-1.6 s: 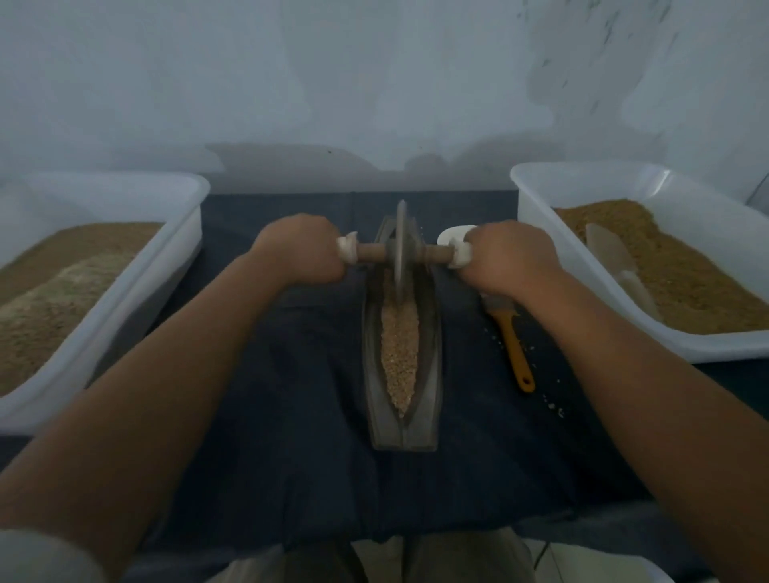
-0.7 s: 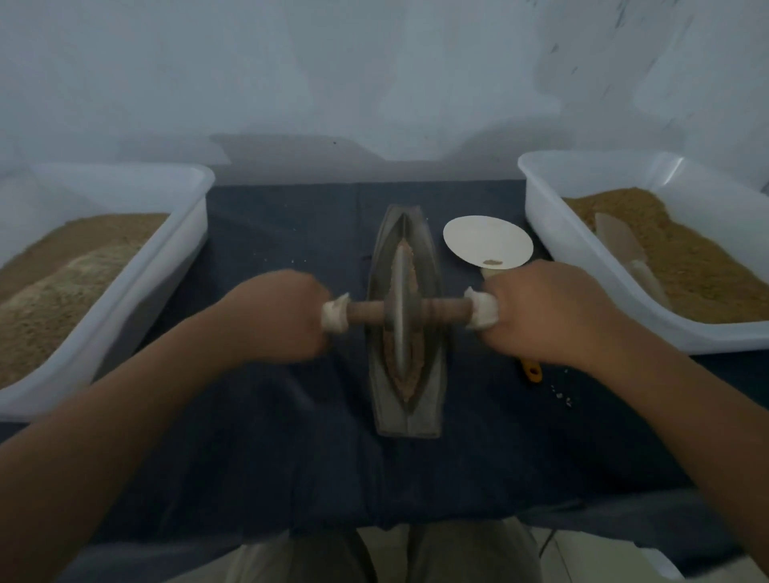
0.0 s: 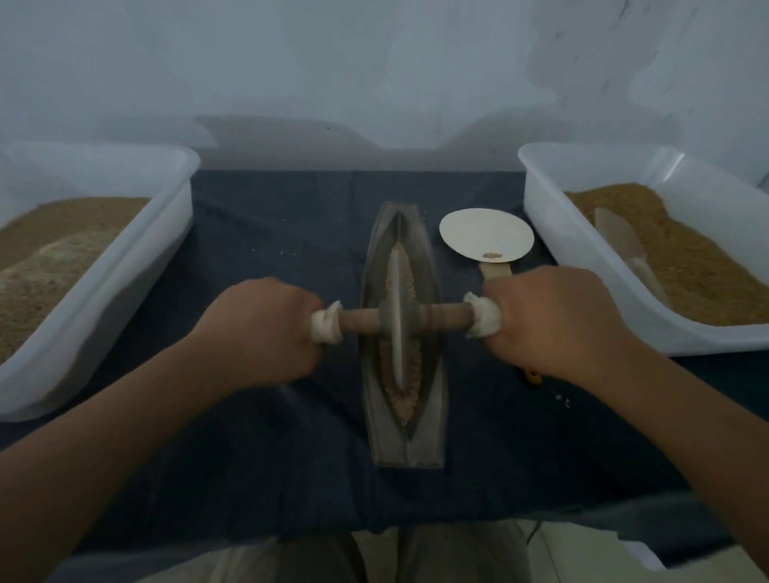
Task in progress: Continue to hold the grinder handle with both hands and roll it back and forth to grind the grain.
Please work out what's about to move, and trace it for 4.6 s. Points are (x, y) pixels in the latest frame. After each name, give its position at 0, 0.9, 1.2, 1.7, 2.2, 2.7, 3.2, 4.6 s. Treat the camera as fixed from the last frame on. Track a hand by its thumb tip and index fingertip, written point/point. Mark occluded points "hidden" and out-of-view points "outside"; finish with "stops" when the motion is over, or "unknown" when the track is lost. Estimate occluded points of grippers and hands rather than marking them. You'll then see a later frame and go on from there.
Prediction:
metal grinding wheel with wooden handles: (399, 317) (406, 252) (405, 298) (408, 319) (403, 311) (404, 284) (404, 256) (410, 296)
left hand: (317, 333)/(287, 337) (334, 261)/(316, 261) (322, 315)/(294, 319) (323, 325)/(289, 327) (323, 324)/(289, 332) (328, 296)/(303, 303) (334, 271)/(312, 274) (326, 313)/(300, 316)
right hand: (474, 318)/(508, 326) (463, 256)/(485, 268) (461, 291)/(491, 307) (476, 318)/(510, 331) (475, 296)/(501, 309) (463, 263)/(495, 287) (462, 249)/(485, 265) (467, 285)/(498, 304)

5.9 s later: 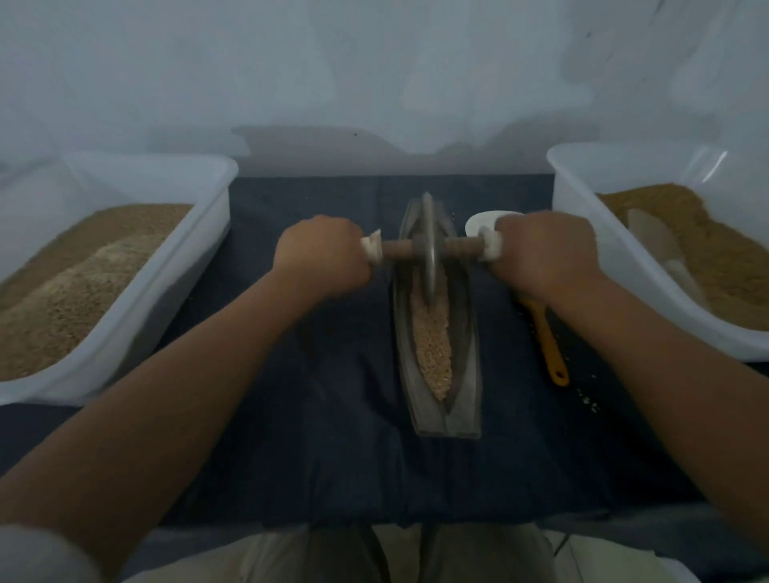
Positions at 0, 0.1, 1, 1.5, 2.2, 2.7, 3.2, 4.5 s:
metal grinding wheel with wooden handles: (429, 248) (423, 237) (435, 312) (436, 302) (437, 320) (427, 316) (434, 286) (429, 325)
left hand: (362, 259)/(343, 266) (366, 254)/(346, 259) (355, 316)/(321, 321) (353, 312)/(328, 312) (347, 327)/(321, 320) (345, 332)/(319, 335) (358, 295)/(335, 295) (337, 344)/(317, 338)
right hand: (490, 246)/(507, 256) (487, 238)/(503, 246) (498, 314)/(535, 324) (507, 319)/(532, 324) (496, 328)/(535, 339) (496, 312)/(524, 324) (499, 280)/(525, 300) (508, 318)/(527, 328)

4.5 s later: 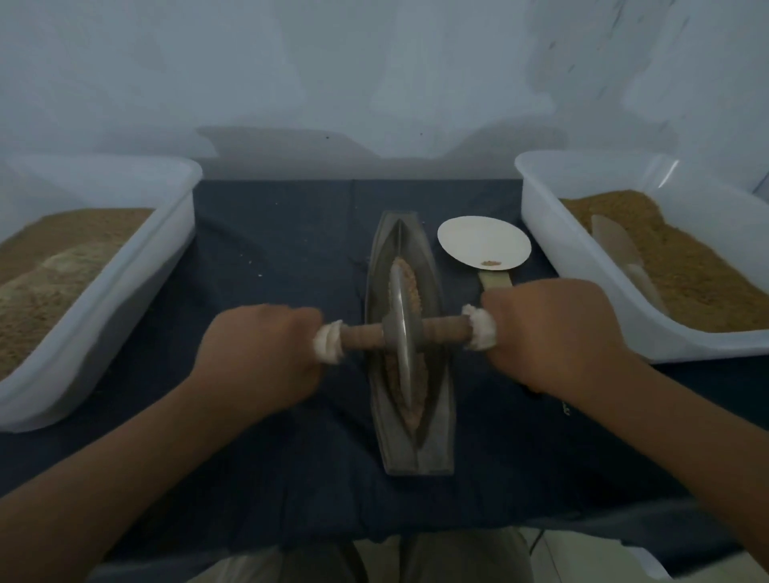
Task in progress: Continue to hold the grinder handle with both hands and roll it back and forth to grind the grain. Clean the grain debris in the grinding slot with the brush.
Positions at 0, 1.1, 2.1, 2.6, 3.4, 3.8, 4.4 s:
metal grinding wheel with wooden handles: (402, 333) (415, 331) (412, 285) (404, 266) (399, 317) (393, 308) (368, 283)
left hand: (309, 355)/(288, 350) (317, 344)/(297, 338) (330, 294)/(313, 294) (336, 275)/(319, 280) (323, 335)/(302, 340) (337, 312)/(313, 345) (320, 313)/(321, 315)
right hand: (481, 323)/(499, 333) (473, 324)/(507, 338) (467, 282)/(490, 300) (463, 258)/(483, 275) (476, 309)/(493, 312) (450, 242)/(461, 204) (501, 329)/(488, 295)

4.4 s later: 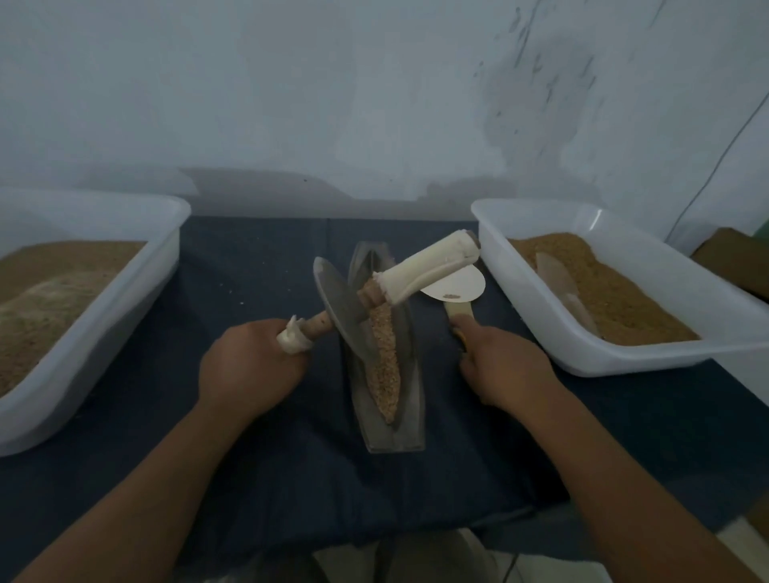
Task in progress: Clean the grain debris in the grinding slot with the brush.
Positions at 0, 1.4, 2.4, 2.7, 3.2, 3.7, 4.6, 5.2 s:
metal grinding wheel with wooden handles: (346, 309) (330, 287) (330, 286) (333, 286) (335, 288) (336, 289) (339, 292) (357, 312)
orange-handled brush: (460, 322) (404, 261) (415, 274) (431, 301) (410, 334) (411, 317) (497, 302) (457, 295)
left hand: (302, 336)/(303, 339) (296, 338)/(292, 336) (294, 334)/(289, 337) (296, 335)/(288, 341) (295, 336)/(289, 341) (297, 337)/(287, 347) (306, 332)/(289, 349) (310, 326)/(290, 359)
right hand: (463, 351)/(451, 320) (401, 246)/(401, 266) (423, 239)/(420, 276) (413, 261)/(422, 298) (386, 299)/(404, 331) (389, 285)/(404, 320) (515, 276)/(487, 293) (491, 306)/(465, 286)

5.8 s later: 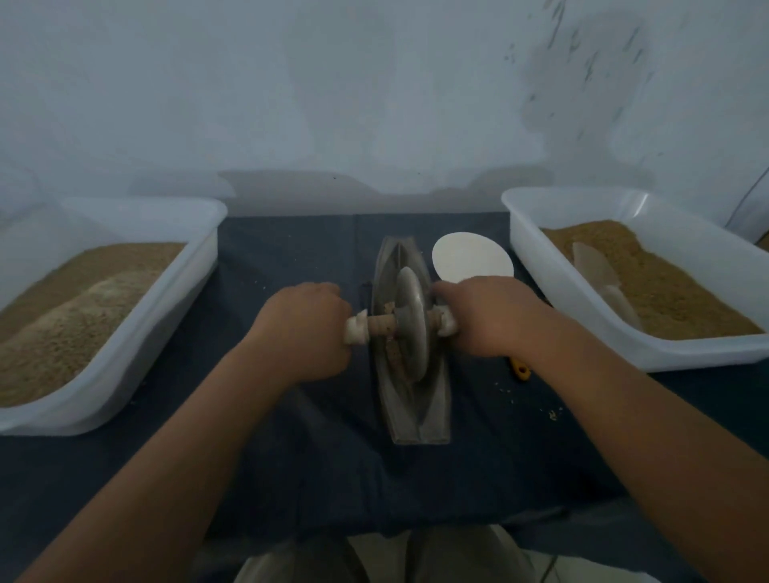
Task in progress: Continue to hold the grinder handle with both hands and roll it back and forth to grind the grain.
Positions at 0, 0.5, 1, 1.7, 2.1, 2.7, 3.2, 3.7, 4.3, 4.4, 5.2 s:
metal grinding wheel with wooden handles: (410, 323) (413, 324) (413, 332) (412, 300) (419, 336) (412, 328) (414, 332) (409, 323) (404, 329) (411, 323) (410, 271)
left hand: (345, 339)/(330, 338) (346, 331)/(329, 331) (339, 343)/(317, 342) (351, 311)/(332, 312) (340, 345)/(321, 345) (340, 347)/(319, 346) (338, 349)/(317, 348) (338, 342)/(319, 340) (341, 347)/(318, 347) (347, 335)/(323, 336) (359, 280)/(342, 275)
right hand: (445, 335)/(435, 305) (457, 331)/(472, 335) (465, 349)/(478, 352) (456, 305)/(470, 310) (479, 359)/(494, 360) (467, 340)/(483, 342) (471, 344)/(488, 347) (467, 329)/(481, 335) (471, 336)/(486, 341) (467, 334)/(487, 338) (446, 275)/(466, 284)

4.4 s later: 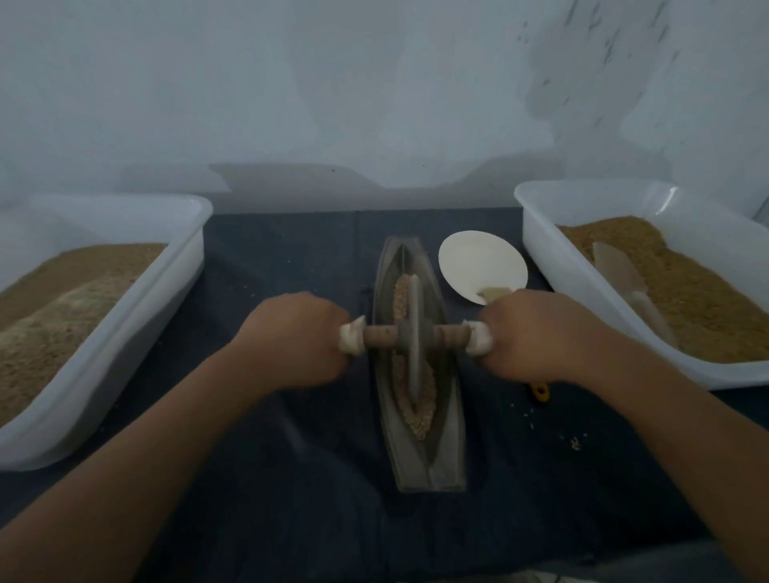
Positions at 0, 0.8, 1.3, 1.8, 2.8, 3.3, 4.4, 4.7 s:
metal grinding wheel with wooden handles: (415, 337) (413, 277) (409, 284) (405, 305) (420, 341) (416, 350) (422, 356) (410, 281)
left hand: (343, 350)/(317, 351) (357, 287)/(338, 282) (352, 294)/(329, 295) (346, 322)/(326, 325) (340, 354)/(319, 355) (332, 374)/(308, 372) (337, 366)/(312, 367) (353, 288)/(331, 291)
right hand: (477, 349)/(500, 354) (453, 281)/(476, 291) (457, 287)/(477, 297) (464, 303)/(485, 310) (478, 356)/(504, 362) (495, 376)/(508, 375) (497, 382)/(501, 382) (455, 282)/(473, 291)

